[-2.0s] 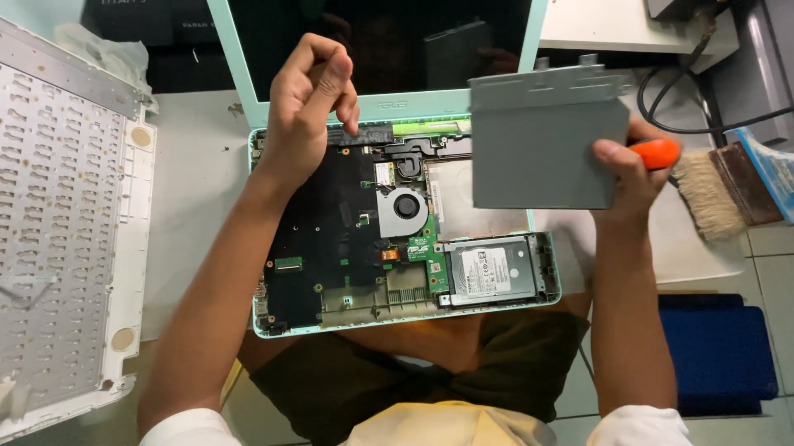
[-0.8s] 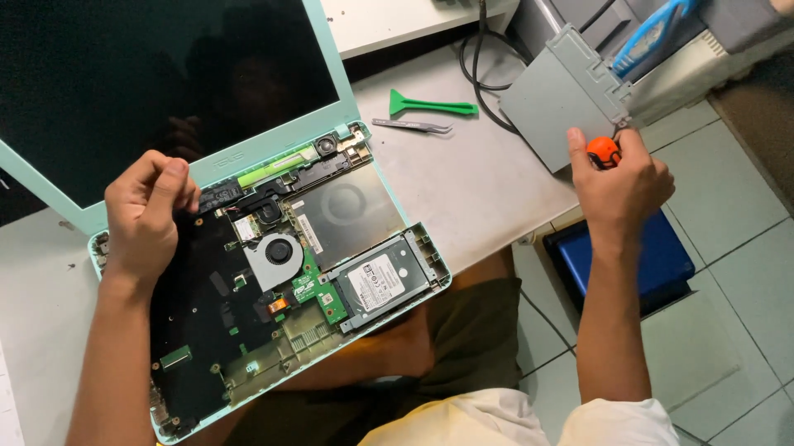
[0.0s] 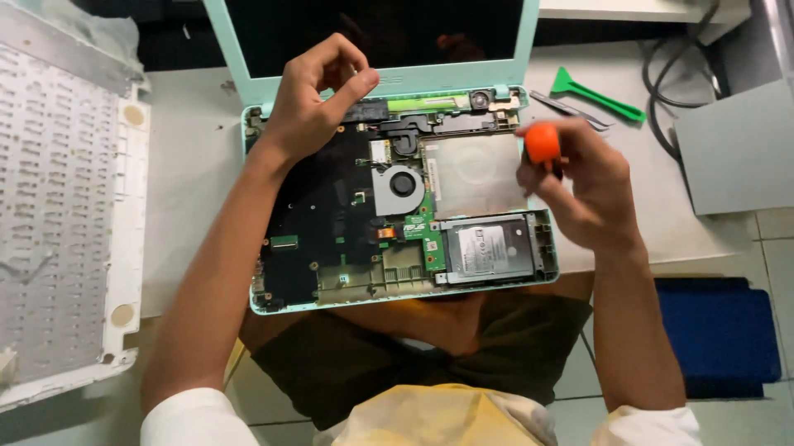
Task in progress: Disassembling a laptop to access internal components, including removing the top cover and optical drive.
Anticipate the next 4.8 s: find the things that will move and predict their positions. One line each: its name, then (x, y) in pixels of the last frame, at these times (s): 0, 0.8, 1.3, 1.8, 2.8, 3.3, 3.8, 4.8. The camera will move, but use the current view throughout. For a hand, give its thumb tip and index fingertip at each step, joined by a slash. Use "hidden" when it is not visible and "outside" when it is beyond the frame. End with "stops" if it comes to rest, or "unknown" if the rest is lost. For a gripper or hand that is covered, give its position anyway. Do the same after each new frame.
orange and black screwdriver: (542, 149) (435, 107) (471, 77) (482, 59) (375, 79) (354, 72) (287, 87) (334, 101)
curved metal tweezers: (571, 110) (571, 110) (571, 110) (571, 110) (563, 112) (569, 109) (508, 122) (368, 152)
left hand: (375, 75)/(363, 85) (383, 148)/(369, 145) (363, 159)/(360, 160) (376, 113)/(366, 120) (367, 95)/(363, 94) (351, 92)/(348, 64) (285, 53)/(289, 63) (330, 107)/(316, 112)
right hand: (534, 171)/(526, 141) (419, 98)/(427, 67) (462, 67)/(468, 31) (472, 41)/(477, 13) (541, 100)/(551, 101) (547, 85)/(551, 93) unknown

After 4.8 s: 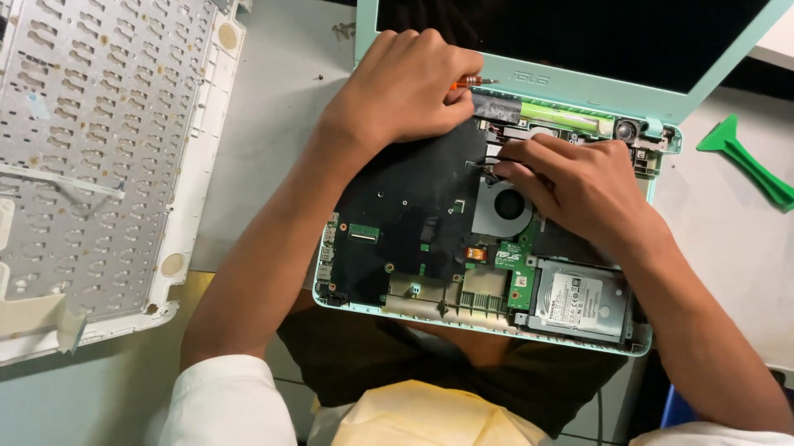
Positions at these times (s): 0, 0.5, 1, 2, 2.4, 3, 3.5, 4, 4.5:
curved metal tweezers: (494, 162) (493, 166) (492, 166) (493, 167) (492, 170) (496, 167) (528, 162) (537, 161) (620, 139)
right hand: (500, 164)/(506, 155) (496, 165)/(499, 162) (492, 168)/(498, 163) (492, 164)/(502, 167) (491, 169)/(510, 180) (490, 167)/(505, 165) (488, 160)/(493, 157) (495, 161)/(498, 158) (574, 129)/(581, 135)

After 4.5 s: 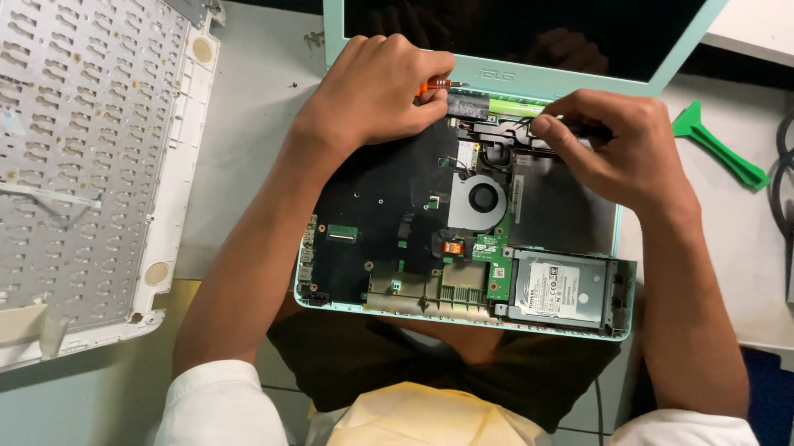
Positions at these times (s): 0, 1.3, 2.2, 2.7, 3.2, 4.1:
orange and black screwdriver: (431, 85) (450, 101) (440, 97) (440, 96) (443, 100) (452, 94)
curved metal tweezers: (576, 128) (538, 149) (530, 149) (536, 146) (631, 97) (729, 113)
left hand: (431, 93)/(415, 97) (455, 103)/(443, 98) (460, 103)/(440, 98) (461, 102)/(438, 99) (455, 102)/(441, 100) (485, 100)/(474, 99)
right hand: (537, 121)/(546, 127) (505, 145)/(507, 145) (501, 143)/(504, 143) (504, 144)/(500, 143) (603, 82)/(595, 94) (706, 103)/(707, 115)

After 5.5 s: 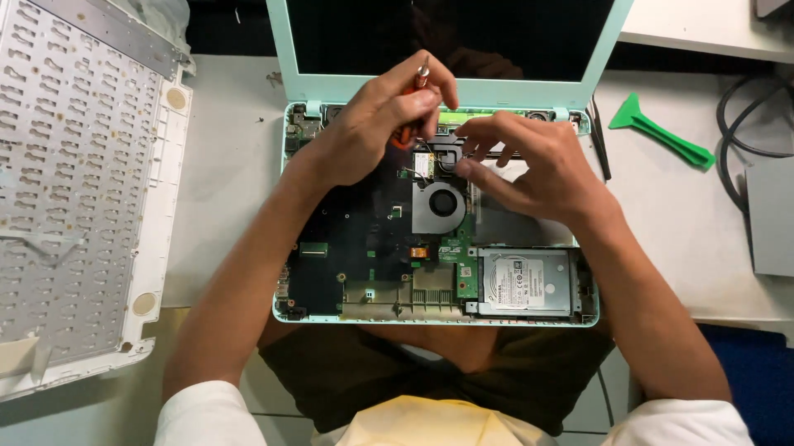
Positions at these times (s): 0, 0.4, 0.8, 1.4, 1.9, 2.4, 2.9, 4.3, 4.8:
orange and black screwdriver: (411, 114) (443, 123) (490, 101) (684, 32) (681, 37) (621, 93) (620, 94) (587, 89) (583, 98)
left hand: (438, 104)/(453, 111) (447, 118)/(483, 89) (441, 108)/(456, 82) (422, 114)/(426, 105) (391, 40)/(403, 64) (405, 60)/(411, 82) (410, 66)/(414, 89) unknown
right hand: (459, 166)/(466, 136) (458, 160)/(461, 126) (524, 106)/(499, 88) (745, 25)/(714, 40) (718, 40)/(723, 44) (632, 59)/(633, 77) (627, 63)/(632, 82) (607, 62)/(605, 71) (600, 64)/(599, 81)

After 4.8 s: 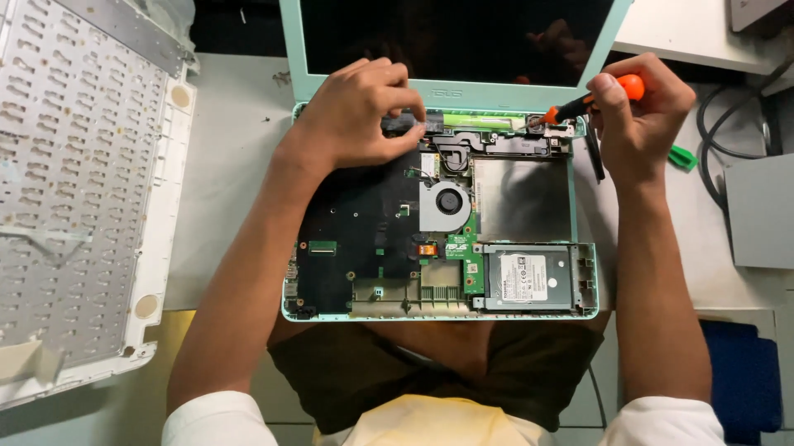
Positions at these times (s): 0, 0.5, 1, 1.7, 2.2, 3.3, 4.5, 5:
orange and black screwdriver: (583, 104) (568, 112) (475, 131) (328, 64) (369, 108) (375, 119) stops
curved metal tweezers: (594, 151) hidden hidden (590, 153) (624, 115) (438, 129) hidden hidden
left hand: (417, 125)/(412, 124) (396, 115)/(407, 113) (455, 144)/(459, 110) outside/(338, 42) (394, 114)/(383, 106) (402, 128)/(384, 109) stops
right hand: (601, 72)/(598, 89) (593, 92)/(583, 96) (493, 156)/(500, 124) (588, 136)/(599, 132) (639, 112)/(623, 115) (433, 123)/(438, 123) (428, 121)/(434, 130) (427, 125)/(441, 133)

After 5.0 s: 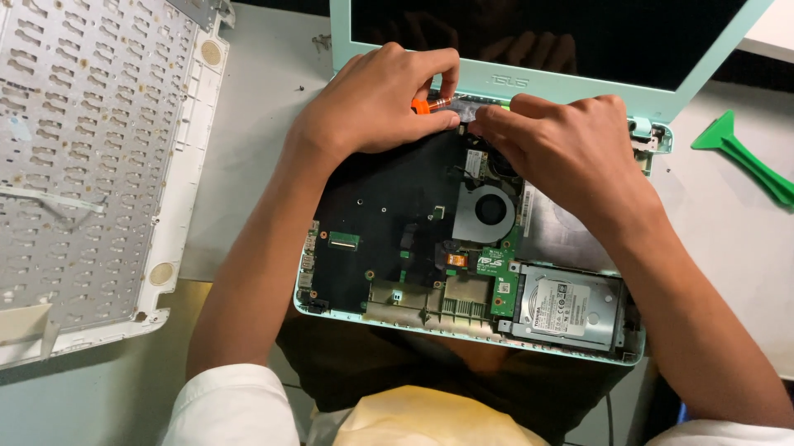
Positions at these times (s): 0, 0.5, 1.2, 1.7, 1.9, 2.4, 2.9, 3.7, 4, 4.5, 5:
right hand: (481, 120)/(496, 131) (493, 123)/(502, 129) (483, 127)/(493, 126) (476, 128)/(493, 124) (482, 127)/(493, 124) (489, 123)/(488, 127) (484, 123)/(485, 127) (484, 121)/(493, 126) (488, 125)/(499, 124) (482, 114)/(501, 117) (484, 115)/(510, 113)

